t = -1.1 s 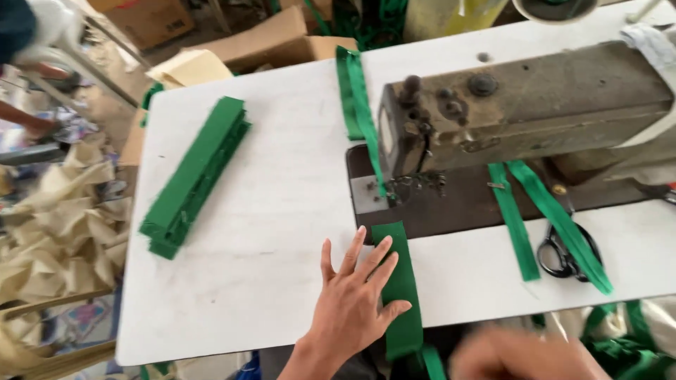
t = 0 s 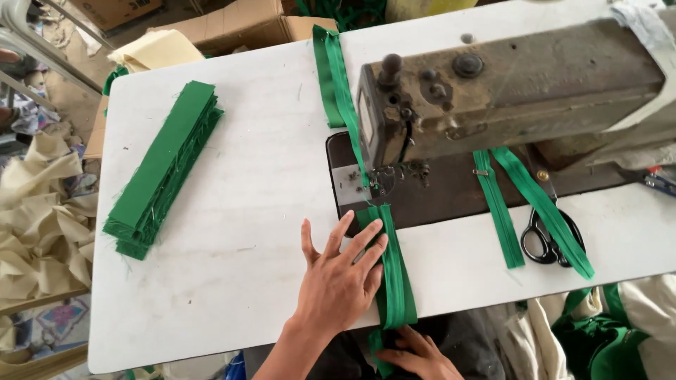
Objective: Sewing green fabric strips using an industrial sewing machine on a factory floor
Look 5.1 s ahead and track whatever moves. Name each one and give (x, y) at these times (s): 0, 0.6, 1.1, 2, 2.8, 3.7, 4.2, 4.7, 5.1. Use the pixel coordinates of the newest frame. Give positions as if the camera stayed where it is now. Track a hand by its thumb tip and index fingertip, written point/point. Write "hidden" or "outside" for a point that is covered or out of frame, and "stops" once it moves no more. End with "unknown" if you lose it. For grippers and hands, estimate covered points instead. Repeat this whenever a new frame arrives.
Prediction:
long green zipper tape: (395, 280) (400, 292) (401, 290) (403, 290) (401, 286) (400, 289) (399, 287) (401, 294) (402, 292)
left hand: (380, 264)/(386, 242) (399, 279)/(386, 237) (400, 277)/(385, 235) (403, 276)/(382, 236) (405, 279)/(379, 235) stops
right hand: (387, 374)/(374, 350) (397, 371)/(391, 344) (408, 359)/(407, 349) (410, 355)/(409, 349) (382, 206)/(382, 207) (392, 221)/(392, 221) (394, 229)/(390, 227) (398, 260)/(401, 243) (395, 216)/(392, 192)

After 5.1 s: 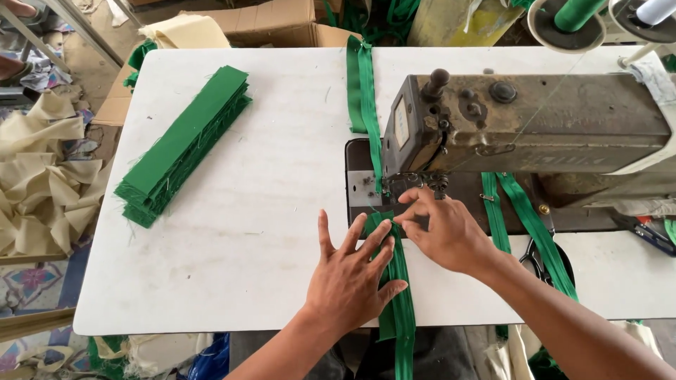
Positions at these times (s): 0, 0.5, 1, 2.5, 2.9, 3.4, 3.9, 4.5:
right hand: (405, 223)/(405, 201) (398, 208)/(407, 224) (394, 218)/(398, 217) (414, 235)/(397, 232) (404, 220)/(399, 221) (398, 223)/(399, 218) (392, 227)/(393, 217) (392, 227)/(384, 219)

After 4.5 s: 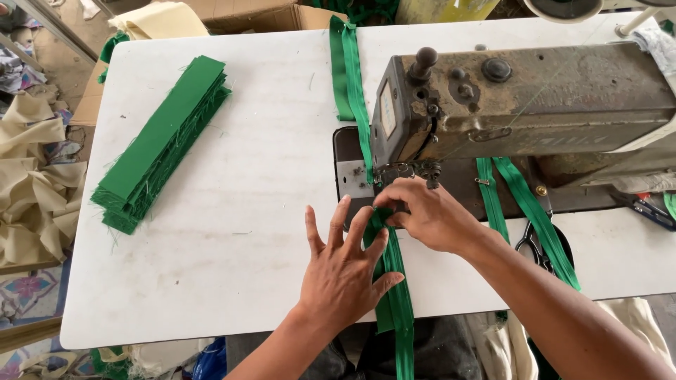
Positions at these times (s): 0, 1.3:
right hand: (386, 219)/(377, 210) (402, 239)/(386, 224)

